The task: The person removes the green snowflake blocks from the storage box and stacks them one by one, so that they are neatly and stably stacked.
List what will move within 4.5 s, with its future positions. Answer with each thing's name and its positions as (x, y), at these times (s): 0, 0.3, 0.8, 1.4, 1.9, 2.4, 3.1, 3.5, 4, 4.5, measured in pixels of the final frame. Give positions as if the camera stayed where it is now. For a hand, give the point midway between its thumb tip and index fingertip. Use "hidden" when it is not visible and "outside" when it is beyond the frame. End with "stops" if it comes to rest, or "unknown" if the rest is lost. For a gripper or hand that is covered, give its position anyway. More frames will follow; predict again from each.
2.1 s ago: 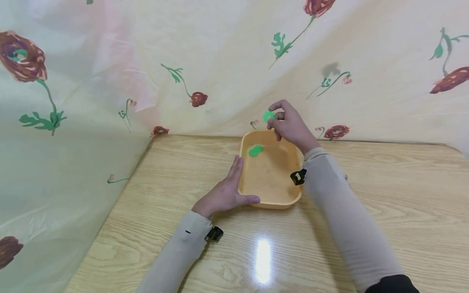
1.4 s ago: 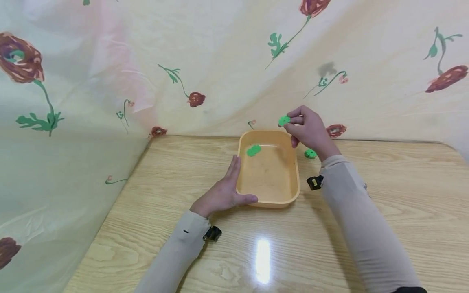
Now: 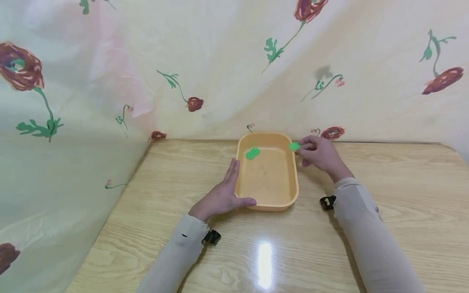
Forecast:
green snowflake block: (295, 146) (310, 146) (311, 153) stops
right hand: (306, 147) (320, 147) (323, 155) (321, 155) (321, 154) (321, 155) (318, 135) (301, 119) (272, 119) (261, 141)

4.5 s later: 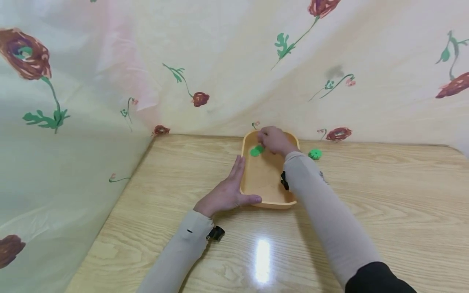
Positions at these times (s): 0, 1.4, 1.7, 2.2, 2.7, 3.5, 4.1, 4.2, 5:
green snowflake block: (254, 153) (256, 135) (262, 126) (272, 115) (287, 117) (300, 144) (298, 149) (297, 149) (321, 143)
right hand: (266, 139) (265, 139) (271, 127) (279, 113) (296, 116) (309, 144) (308, 149) (308, 150) (332, 145)

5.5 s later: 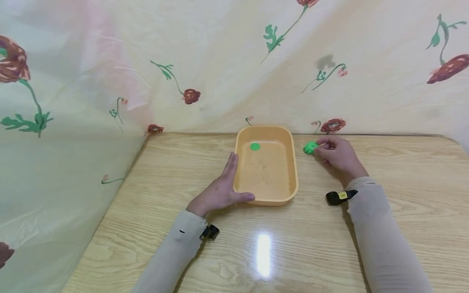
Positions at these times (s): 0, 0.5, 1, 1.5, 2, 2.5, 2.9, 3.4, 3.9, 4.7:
right hand: (323, 147) (322, 148) (321, 148) (320, 147) (323, 137) (315, 116) (285, 110) (263, 125) (263, 143) (264, 147)

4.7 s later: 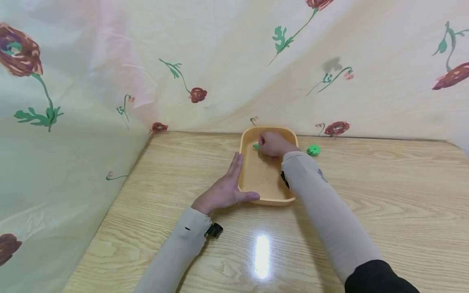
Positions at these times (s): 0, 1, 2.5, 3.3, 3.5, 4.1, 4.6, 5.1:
green snowflake block: (256, 146) (257, 131) (300, 131) (298, 140) (306, 136) (319, 145) (316, 145) (315, 146)
right hand: (268, 148) (265, 131) (309, 131) (308, 141) (316, 138) (329, 146) (325, 146) (325, 148)

